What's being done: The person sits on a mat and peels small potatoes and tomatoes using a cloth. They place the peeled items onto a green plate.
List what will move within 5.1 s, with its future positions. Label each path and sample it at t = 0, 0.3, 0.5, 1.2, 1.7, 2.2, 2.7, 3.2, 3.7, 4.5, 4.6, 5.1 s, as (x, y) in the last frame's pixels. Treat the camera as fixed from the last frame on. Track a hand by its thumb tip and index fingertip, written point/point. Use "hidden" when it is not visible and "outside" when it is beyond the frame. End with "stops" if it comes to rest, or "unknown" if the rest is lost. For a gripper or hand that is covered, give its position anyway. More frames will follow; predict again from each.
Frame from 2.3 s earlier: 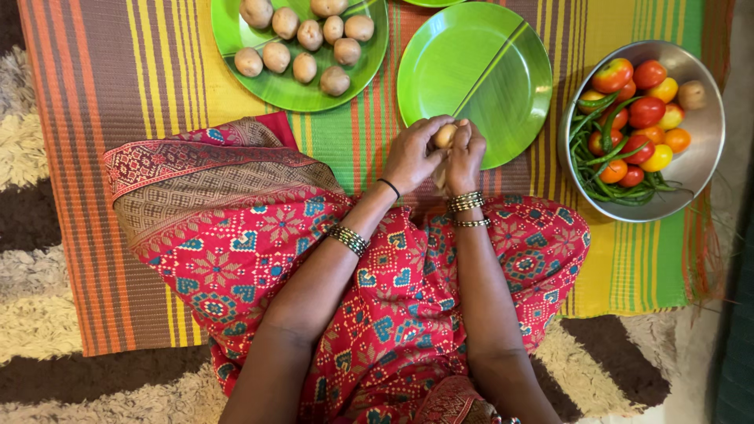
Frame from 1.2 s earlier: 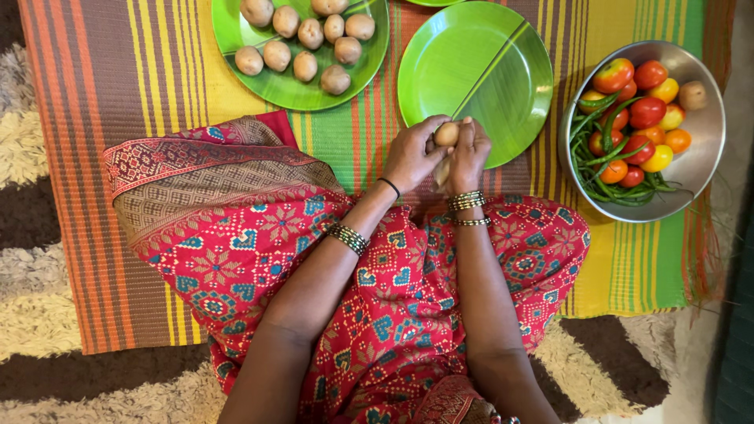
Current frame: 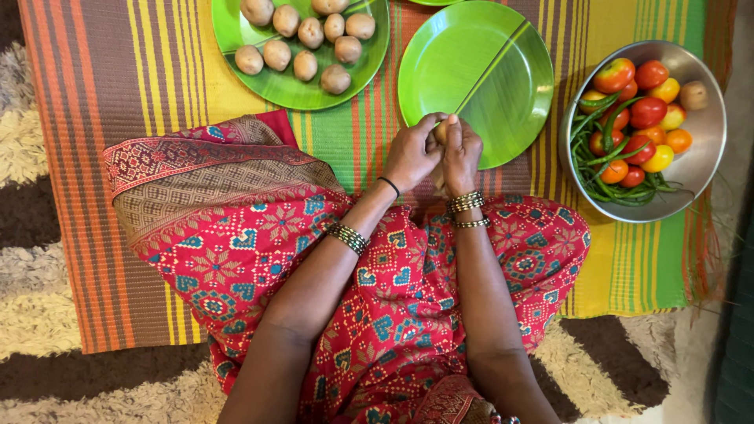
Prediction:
right hand: (455, 119)/(443, 129) (463, 117)/(448, 134) (462, 116)/(452, 120) (448, 118)/(446, 117) (467, 115)/(459, 130) (473, 111)/(457, 121) (466, 115)/(456, 122) (467, 117)/(452, 132) (449, 118)/(446, 121) (458, 118)/(446, 117) (463, 117)/(449, 123) (447, 118)/(445, 117)

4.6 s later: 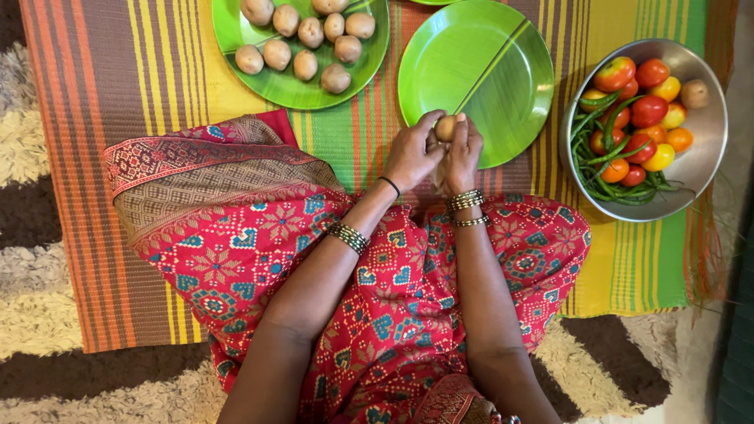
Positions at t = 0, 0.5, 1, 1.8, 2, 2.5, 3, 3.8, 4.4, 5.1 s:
right hand: (463, 117)/(450, 123) (447, 118)/(445, 117) (462, 115)/(451, 118) (469, 115)/(457, 132) (463, 117)/(455, 122) (465, 117)/(455, 129) (458, 116)/(447, 124) (466, 114)/(453, 120) (462, 118)/(446, 128) (458, 115)/(450, 120)

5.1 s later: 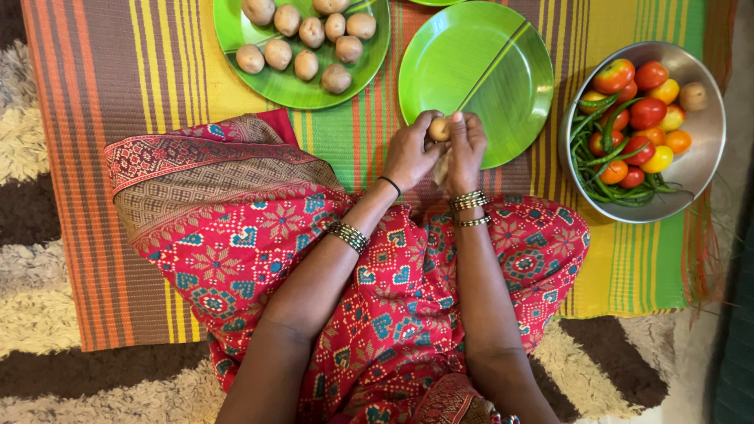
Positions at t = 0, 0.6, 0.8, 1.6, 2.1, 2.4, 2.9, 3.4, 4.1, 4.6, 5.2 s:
small brown potato: (439, 128) (444, 128) (440, 125) (437, 127) (436, 128) (439, 132) (452, 139) (451, 142) (438, 132) stops
small off-white cloth: (442, 167) (443, 167) (439, 172) (444, 165) (445, 160) (450, 153) (450, 160) (450, 161) (447, 154) (448, 152) (451, 144)
left hand: (446, 142)/(440, 115) (446, 141)/(441, 115) (441, 141)/(439, 111) (442, 143)/(435, 118) (443, 136)/(431, 122) (445, 137)/(438, 124) (453, 151)/(458, 122) (455, 156)/(451, 130) (449, 141)/(437, 127) stops

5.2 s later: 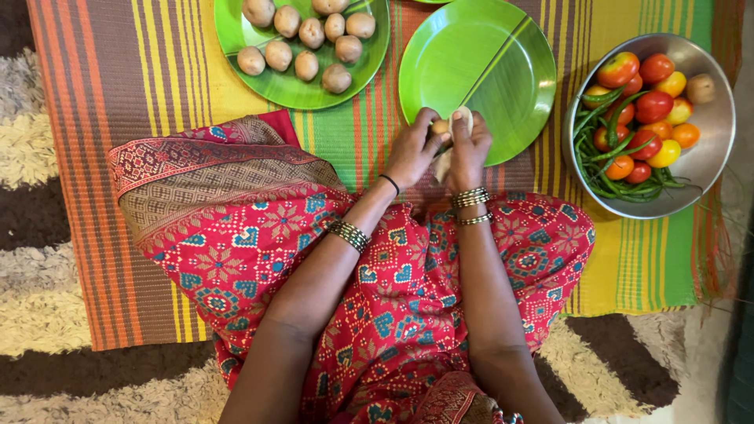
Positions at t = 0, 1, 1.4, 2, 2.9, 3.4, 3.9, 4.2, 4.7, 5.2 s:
left hand: (447, 134)/(436, 123) (442, 123)/(431, 113) (460, 144)/(449, 128) (449, 132)/(436, 127) (435, 124)/(438, 136) (441, 127)/(443, 141) (437, 124)/(443, 139) (429, 115)/(438, 131) (425, 113)/(435, 128) (433, 118)/(441, 131)

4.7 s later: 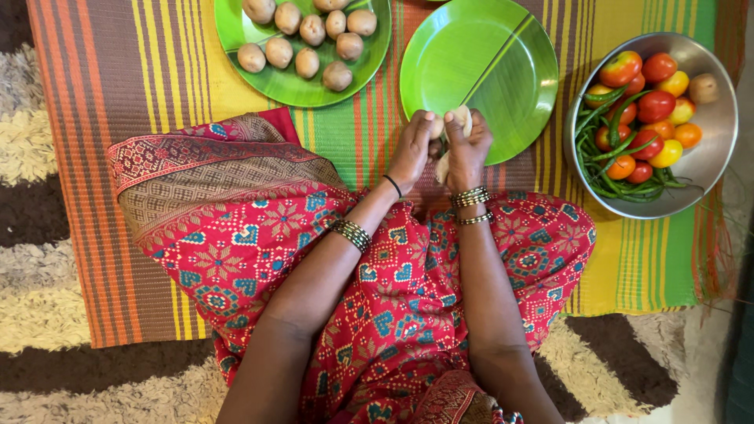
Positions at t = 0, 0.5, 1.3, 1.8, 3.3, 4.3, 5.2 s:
small brown potato: (436, 127) (442, 132) (439, 131) (436, 129) (291, 75) stops
small off-white cloth: (452, 139) (457, 138) (454, 138) (453, 134) (445, 137) (445, 148) (484, 176)
left hand: (428, 112)/(438, 128) (436, 117)/(445, 130) (435, 115)/(441, 128) (441, 116)/(434, 131) (356, 93)/(374, 100) (326, 36)/(294, 4) (419, 199)/(419, 196)
right hand: (449, 111)/(449, 115) (456, 110)/(458, 116) (453, 116)/(455, 120) (452, 114)/(454, 117) (434, 123)/(439, 122) (437, 131)/(441, 125) (502, 151)/(499, 149)

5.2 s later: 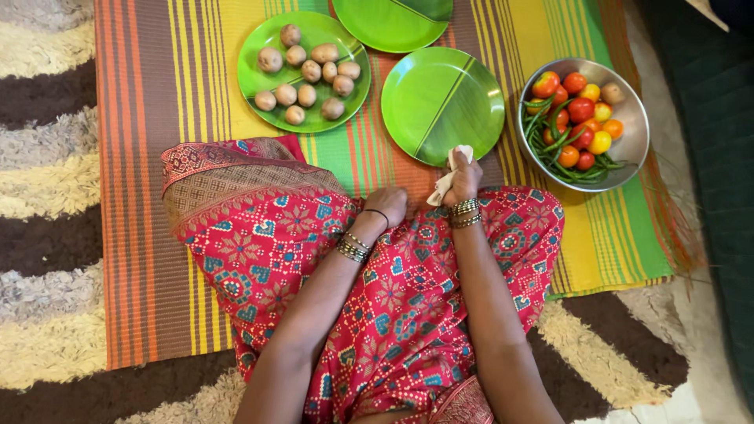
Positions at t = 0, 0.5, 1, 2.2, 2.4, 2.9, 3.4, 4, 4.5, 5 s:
small off-white cloth: (450, 174) (448, 186) (543, 164) (564, 104) (568, 106) (455, 144) (441, 153) (416, 177) (410, 178) (413, 165)
red tomato: (581, 110) (581, 110) (581, 110) hidden hidden (437, 156) (418, 162) (408, 162) stops
left hand: (401, 201)/(400, 200) (397, 222)/(393, 225) (398, 207)/(396, 208) (409, 168)/(409, 170) (410, 163)/(411, 166) (424, 159)/(426, 128) (423, 173)/(421, 148) (410, 176)/(411, 148) stops
right hand: (458, 150)/(456, 151) (456, 159)/(457, 163) (550, 149)/(563, 146) (558, 107)/(571, 107) (561, 104)/(580, 103) (453, 136)/(445, 139) (441, 144)/(435, 152) (422, 153)/(408, 158) (417, 156)/(409, 161) (417, 147)/(406, 149)

